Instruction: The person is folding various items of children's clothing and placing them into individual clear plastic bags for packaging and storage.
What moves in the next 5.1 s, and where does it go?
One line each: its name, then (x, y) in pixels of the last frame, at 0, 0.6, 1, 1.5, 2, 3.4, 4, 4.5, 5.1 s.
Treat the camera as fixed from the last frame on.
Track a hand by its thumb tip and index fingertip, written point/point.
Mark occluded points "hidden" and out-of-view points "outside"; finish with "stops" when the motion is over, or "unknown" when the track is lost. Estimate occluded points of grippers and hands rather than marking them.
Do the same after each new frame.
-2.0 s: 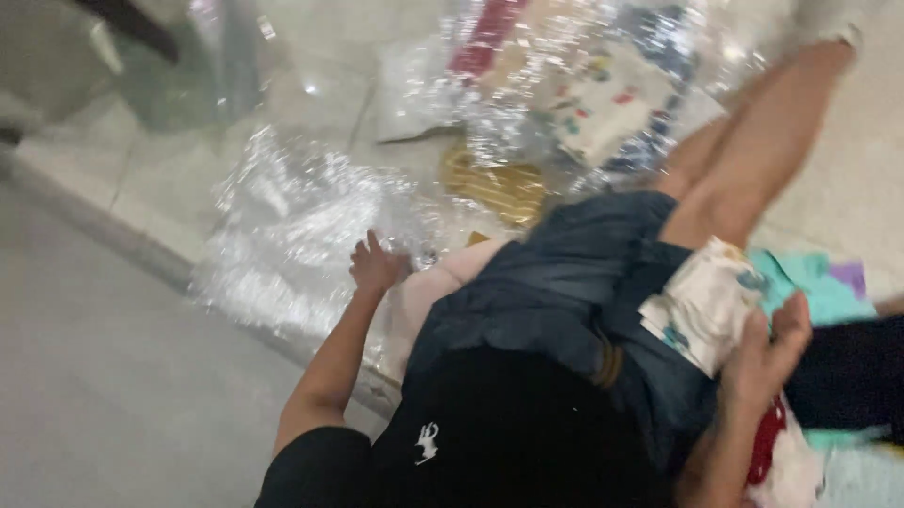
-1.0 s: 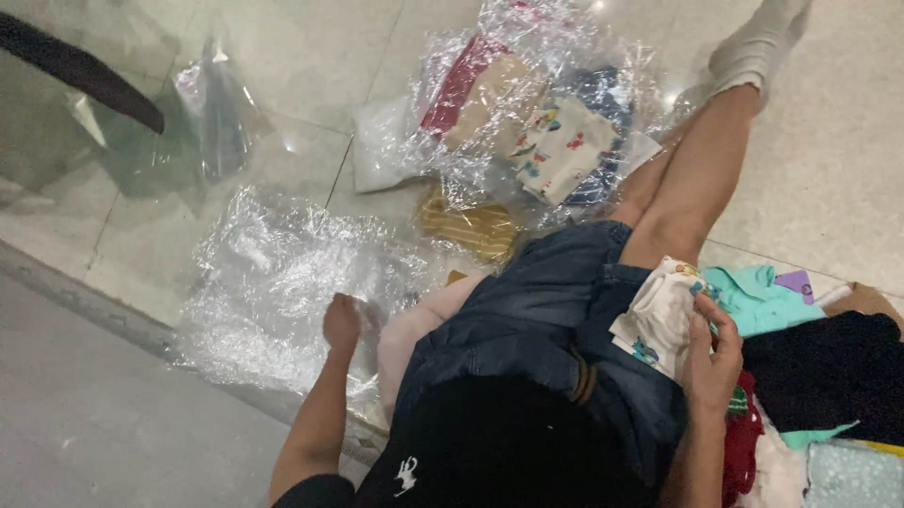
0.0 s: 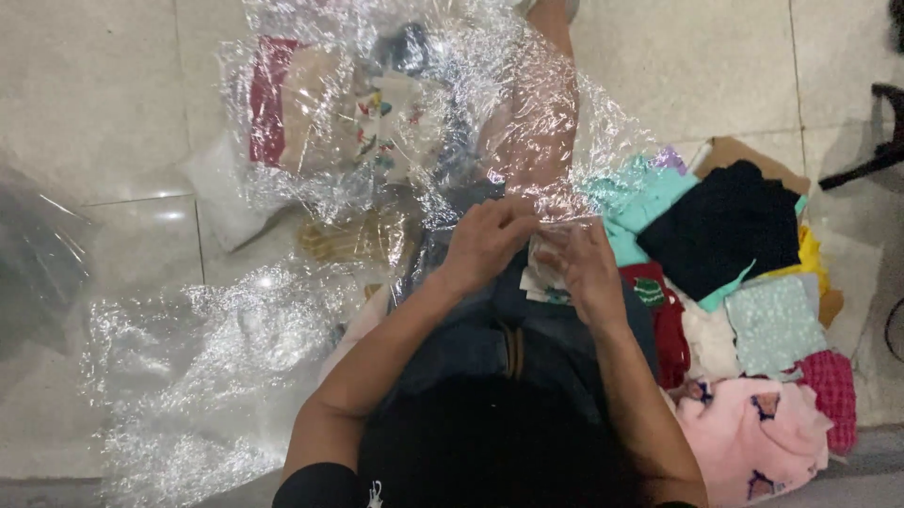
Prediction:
white printed children's garment: (551, 268) (551, 268) (551, 268) (551, 268) (551, 268) (596, 248) (582, 239) (567, 237) (682, 306)
clear plastic bag: (530, 134) (564, 160) (576, 174) (582, 155) (581, 163) (614, 159) (575, 152) (562, 152) (557, 147)
left hand: (528, 221)/(540, 218) (508, 295)/(510, 233) (501, 278)/(512, 246) (549, 283)/(550, 228) (561, 280)/(563, 230) (570, 195)/(571, 189) (566, 180)/(573, 166) (557, 175)/(567, 166) (572, 188)/(581, 176)
right hand: (574, 231)/(571, 199) (636, 141)/(630, 130) (621, 193)/(618, 167) (715, 206)/(658, 177) (642, 235)/(643, 209) (544, 307)/(564, 237) (525, 288)/(552, 228) (534, 274)/(558, 220) (679, 350)/(687, 296)

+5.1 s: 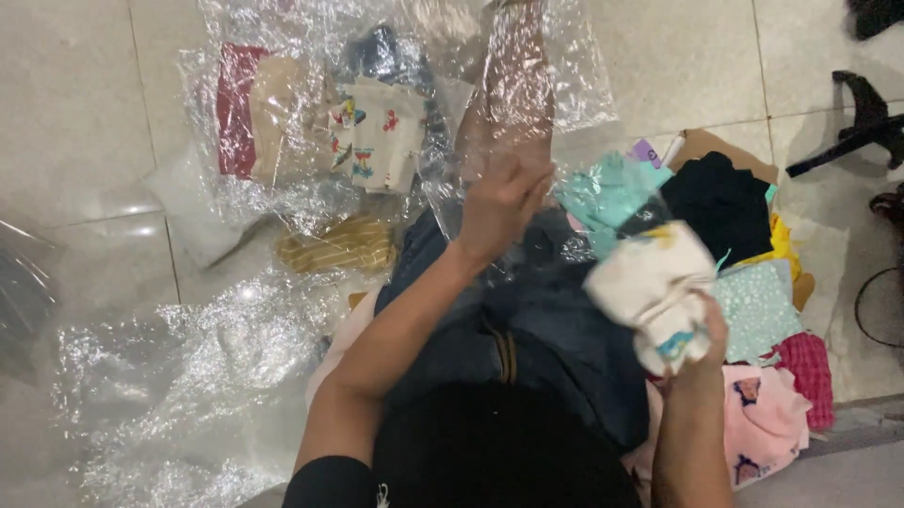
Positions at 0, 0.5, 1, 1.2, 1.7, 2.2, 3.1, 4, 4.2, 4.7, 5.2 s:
white printed children's garment: (657, 292) (540, 148) (529, 131) (529, 131) (543, 216) (549, 217) (517, 254) (523, 263) (521, 262) (516, 254) (490, 177)
clear plastic bag: (530, 141) (551, 205) (554, 229) (553, 237) (539, 231) (534, 229) (515, 251) (518, 263) (518, 260) (521, 253) (523, 159)
left hand: (546, 180)/(554, 168) (601, 311)/(605, 289) (440, 293)/(456, 239) (471, 292)/(478, 253) (427, 242)/(445, 250) (461, 220)/(443, 217) (407, 234)/(418, 204) (521, 252)/(505, 202) (511, 242)/(481, 195) (444, 229)/(427, 227) (423, 196)/(424, 196)
right hand: (655, 334)/(661, 280) (581, 207)/(568, 196) (734, 256)/(731, 246) (619, 231)/(652, 182) (637, 248)/(631, 281) (614, 254)/(634, 242) (635, 237)/(615, 214) (618, 203)/(615, 220) (618, 222)/(621, 229) (594, 261)/(595, 269) (575, 180)/(568, 160)

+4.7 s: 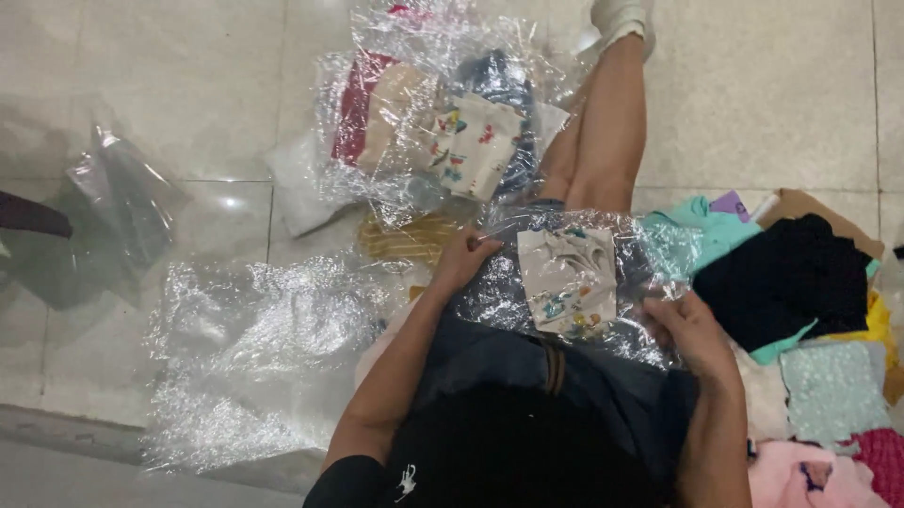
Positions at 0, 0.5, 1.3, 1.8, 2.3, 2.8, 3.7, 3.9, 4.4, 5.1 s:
white printed children's garment: (568, 281) (554, 202) (474, 148) (458, 152) stops
clear plastic bag: (572, 282) (589, 191) (486, 116) (465, 128) stops
black garment with mint trim: (784, 279) (784, 279) (784, 279) (784, 279) (784, 279) (784, 279) (787, 273) (772, 286) (709, 302) (751, 207)
left hand: (501, 246)/(484, 243) (487, 212)/(486, 213) (444, 201)/(426, 196) (587, 323)/(584, 317) (620, 388)/(628, 370) (645, 392)/(696, 371) (577, 310)/(592, 277) (576, 311)/(593, 279) (575, 307)/(593, 281) (589, 220)/(555, 77)
right hand: (647, 300)/(647, 309) (642, 212)/(637, 193) (660, 122)/(680, 95) (513, 323)/(521, 324) (511, 382)/(518, 368) (593, 351)/(571, 326) (703, 315)/(722, 307) (736, 295)/(728, 282) (769, 252)/(805, 268) (859, 182)/(894, 134)

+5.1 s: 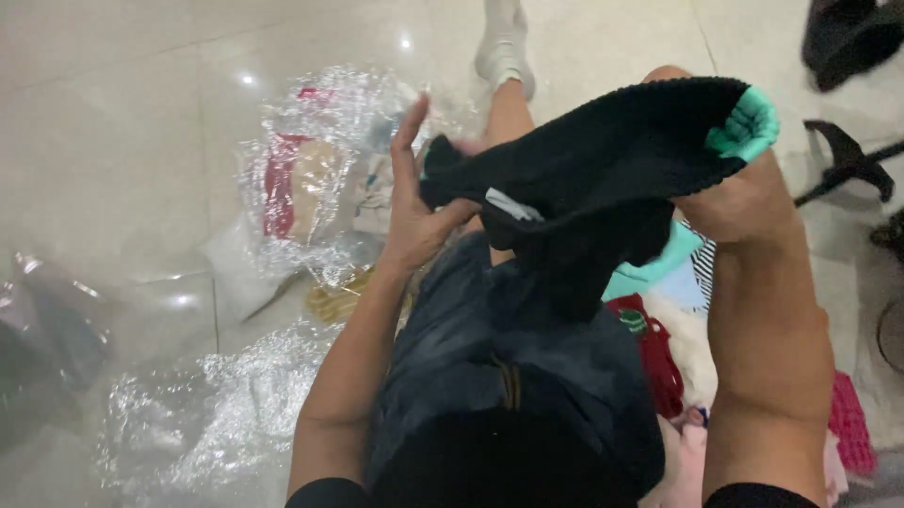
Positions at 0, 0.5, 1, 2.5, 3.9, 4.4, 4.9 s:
black garment with mint trim: (593, 176) (352, 157) (346, 186) (533, 220) (446, 283) (443, 277) (477, 266)
clear plastic bag: hidden hidden hidden (239, 377) (199, 471) (158, 480) (239, 273)
left hand: (485, 216)/(427, 111) (214, 96)/(210, 103) (432, 314)/(434, 300) (552, 278)/(551, 234) (309, 422)/(293, 428) (204, 401)/(203, 409) (218, 259)/(216, 255)
right hand: (665, 143)/(671, 104) (526, 29)/(534, 32) (369, 169)/(382, 77) (571, 244)/(565, 245) (423, 302)/(414, 293) (421, 291)/(405, 288) (437, 266)/(428, 205)

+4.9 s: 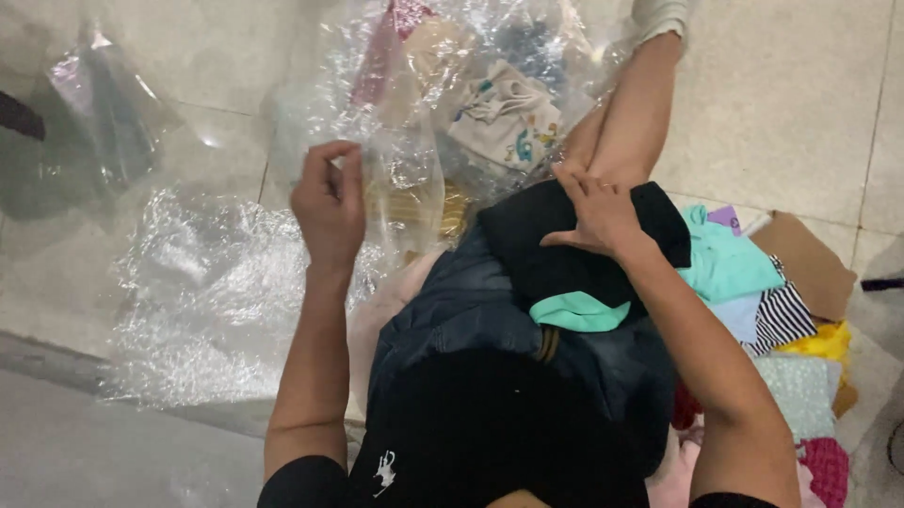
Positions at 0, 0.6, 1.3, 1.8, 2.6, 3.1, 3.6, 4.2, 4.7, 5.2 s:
black garment with mint trim: (582, 257) (597, 256) (642, 247) (643, 313) (610, 199) (623, 211) (634, 186) (639, 168) (624, 166) (670, 131)
clear plastic bag: (367, 176) (465, 174) (519, 174) (606, 173) (650, 171) (647, 196) (642, 216) (636, 209) (614, 209) (683, 193)
left hand: (352, 152)/(351, 147) (461, 166)/(460, 146) (534, 179)/(544, 156) (660, 214)/(663, 202) (666, 294)/(685, 274) (551, 246)/(562, 223) (564, 254)/(604, 246) (532, 270)/(541, 229) (504, 210)/(501, 223) (540, 138)/(534, 151)
right hand: (542, 240)/(560, 171) (570, 280)/(569, 215) (653, 282)/(672, 244) (647, 316)/(664, 258) (633, 210)/(663, 185) (635, 200)/(678, 190) (676, 159)/(709, 156) (732, 307)/(738, 280) (659, 261)/(672, 244) (796, 222)/(781, 210)

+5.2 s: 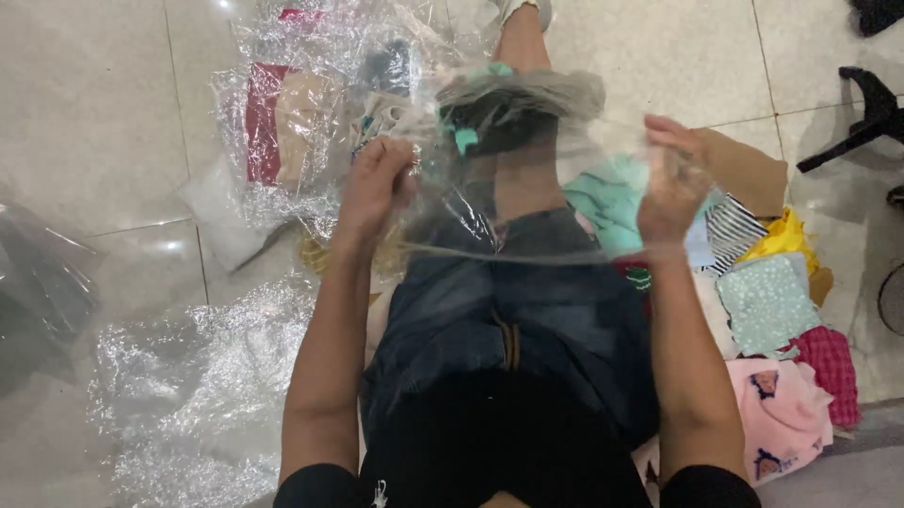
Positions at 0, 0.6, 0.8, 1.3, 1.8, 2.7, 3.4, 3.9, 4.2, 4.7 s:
black garment with mint trim: (511, 110) (511, 194) (507, 194) (508, 198) (511, 204) (511, 204) (509, 199) (540, 247) (528, 249) (512, 266)
clear plastic bag: (523, 169) (516, 257) (513, 255) (510, 238) (509, 213) (506, 213) (505, 208) (538, 255) (522, 253) (512, 273)
left hand: (405, 156)/(405, 170) (402, 295)/(399, 282) (405, 309)/(414, 261) (436, 292)/(448, 280) (422, 234)/(433, 259) (433, 229)/(425, 242) (431, 217)/(425, 220) (413, 227)/(418, 222) (412, 246)/(423, 238) (416, 218)/(422, 235)
right hand: (655, 153)/(642, 144) (608, 275)/(601, 272) (605, 274)/(598, 269) (597, 277)/(589, 273) (595, 257)/(591, 272) (587, 256)/(591, 270) (578, 217)/(580, 216) (613, 214)/(625, 214) (620, 232)/(605, 227) (585, 191)/(585, 201)

